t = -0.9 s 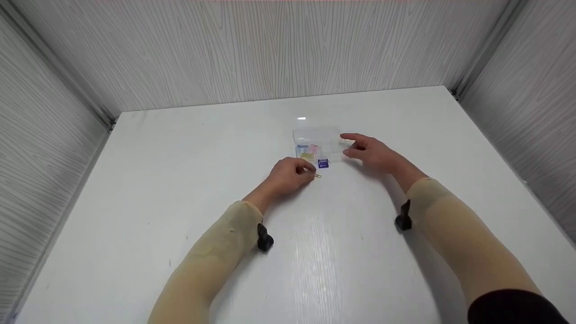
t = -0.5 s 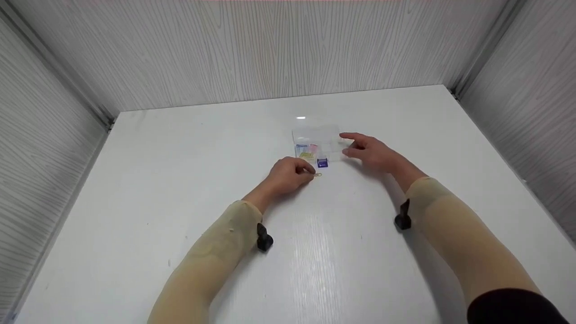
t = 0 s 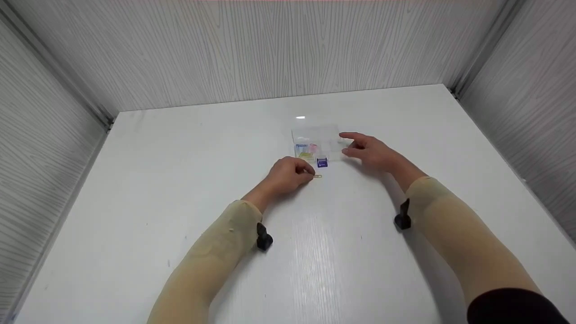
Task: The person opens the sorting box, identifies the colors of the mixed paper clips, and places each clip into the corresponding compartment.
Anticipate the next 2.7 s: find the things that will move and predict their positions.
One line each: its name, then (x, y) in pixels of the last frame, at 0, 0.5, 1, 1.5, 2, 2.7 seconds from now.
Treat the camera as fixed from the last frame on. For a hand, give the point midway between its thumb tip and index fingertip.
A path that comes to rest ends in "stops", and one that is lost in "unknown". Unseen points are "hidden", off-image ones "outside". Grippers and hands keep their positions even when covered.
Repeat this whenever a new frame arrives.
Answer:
yellow paper clip: (318, 176) (317, 177) (315, 175) (314, 163) (313, 148) (314, 148)
left hand: (309, 172) (308, 172) (307, 171) (307, 159) (306, 144) (307, 143)

